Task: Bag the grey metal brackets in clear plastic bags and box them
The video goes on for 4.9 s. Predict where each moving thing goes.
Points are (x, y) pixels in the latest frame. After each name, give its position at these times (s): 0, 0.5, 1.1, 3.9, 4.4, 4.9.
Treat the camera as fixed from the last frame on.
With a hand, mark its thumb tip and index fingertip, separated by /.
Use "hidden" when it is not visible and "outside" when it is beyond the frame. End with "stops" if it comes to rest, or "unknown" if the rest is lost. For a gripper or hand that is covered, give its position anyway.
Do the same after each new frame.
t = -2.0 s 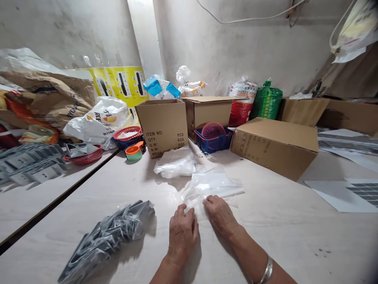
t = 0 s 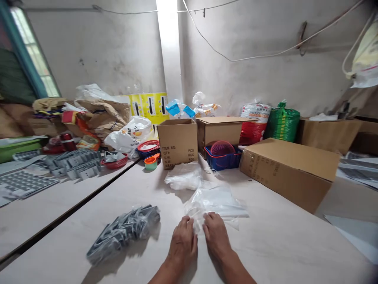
grey metal bracket: hidden hidden hidden (63, 197) (69, 195) (97, 219)
left hand: (193, 234)/(195, 221) (192, 241)/(194, 223) (192, 240)/(194, 223) (79, 199)/(61, 200) (79, 196)/(63, 196) (77, 226)/(96, 214)

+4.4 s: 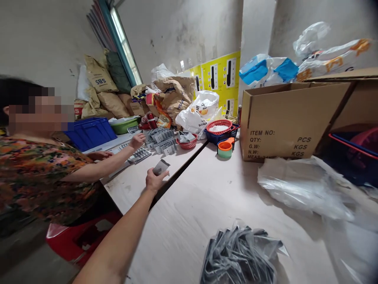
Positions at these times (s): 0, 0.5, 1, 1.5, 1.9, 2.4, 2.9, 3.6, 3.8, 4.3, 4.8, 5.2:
grey metal bracket: (161, 167) (224, 252) hidden outside outside outside outside outside outside outside outside outside
left hand: (168, 170)/(157, 167) (208, 274)/(211, 231) unknown

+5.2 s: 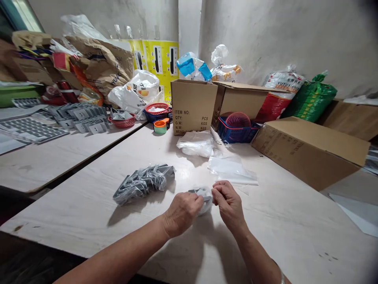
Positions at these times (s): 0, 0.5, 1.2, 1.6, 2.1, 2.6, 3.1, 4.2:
grey metal bracket: (201, 200) (205, 201) (204, 202) (204, 204) (206, 204) (206, 200) (206, 200) (181, 177)
clear plastic bag: (203, 200) (204, 202) (205, 206) (205, 206) (206, 204) (206, 201) (206, 200) (181, 177)
left hand: (199, 202)/(200, 206) (192, 190)/(192, 193) (192, 193)/(192, 198) (194, 196)/(194, 199) (201, 213)/(203, 220) (200, 213)/(204, 212) (198, 209)/(205, 203) (163, 168)/(162, 162)
right hand: (215, 189)/(214, 200) (218, 189)/(216, 195) (221, 186)/(218, 192) (224, 194)/(219, 195) (214, 223)/(205, 219) (210, 215)/(204, 213) (211, 214)/(204, 212) (184, 179)/(184, 181)

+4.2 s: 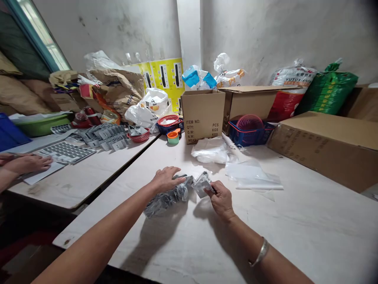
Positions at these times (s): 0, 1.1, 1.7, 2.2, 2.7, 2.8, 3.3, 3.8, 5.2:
grey metal bracket: (203, 185) (189, 179) (191, 178) stops
clear plastic bag: (203, 185) (189, 179) (191, 179) stops
clear plastic bag: hidden hidden (244, 169) (246, 170) (246, 166) (247, 171) (229, 178) (235, 187) (232, 185)
left hand: (185, 177)/(182, 171) (183, 178)/(179, 173) (215, 179)/(208, 168) (242, 186)/(239, 190) (229, 179)/(234, 187) (222, 176)/(234, 185) (218, 176)/(224, 176) (227, 185)/(231, 178) (226, 179)/(220, 182)
right hand: (206, 187)/(206, 189) (185, 201)/(188, 183) (238, 179)/(234, 175) (254, 178)/(250, 178) (246, 177)/(242, 175) (238, 183)/(232, 181) (231, 190)/(227, 186) (244, 181)/(241, 184) (243, 186)/(241, 183)

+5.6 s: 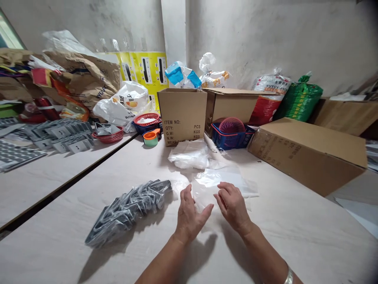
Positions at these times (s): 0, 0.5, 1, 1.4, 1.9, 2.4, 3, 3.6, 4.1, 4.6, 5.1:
clear plastic bag: (206, 197) (205, 198) (207, 185) (206, 194) (208, 190) stops
left hand: (209, 204)/(193, 186) (193, 197)/(196, 198) (193, 197)/(196, 194) (193, 198)/(196, 196) (191, 197)/(193, 195) (191, 199)/(193, 197) (193, 199)/(194, 196) (192, 203)/(195, 202) (192, 203)/(195, 202) stops
right hand: (218, 194)/(219, 199) (214, 200)/(208, 202) (219, 195)/(209, 189) (215, 199)/(208, 197) (219, 196)/(211, 192) (222, 200)/(210, 188) (219, 203)/(208, 192) (220, 202)/(210, 189) (221, 205)/(211, 196) (224, 205)/(210, 194) (222, 204)/(210, 193)

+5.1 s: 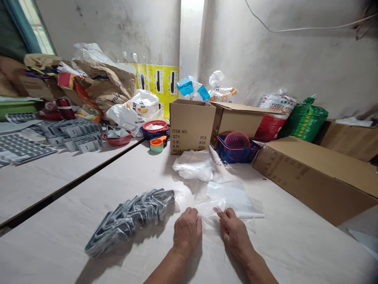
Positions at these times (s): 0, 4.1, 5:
left hand: (196, 217)/(198, 219) (69, 180)/(9, 160) (201, 214)/(202, 202)
right hand: (227, 221)/(214, 208) (224, 221)/(222, 210) (228, 219)/(218, 205)

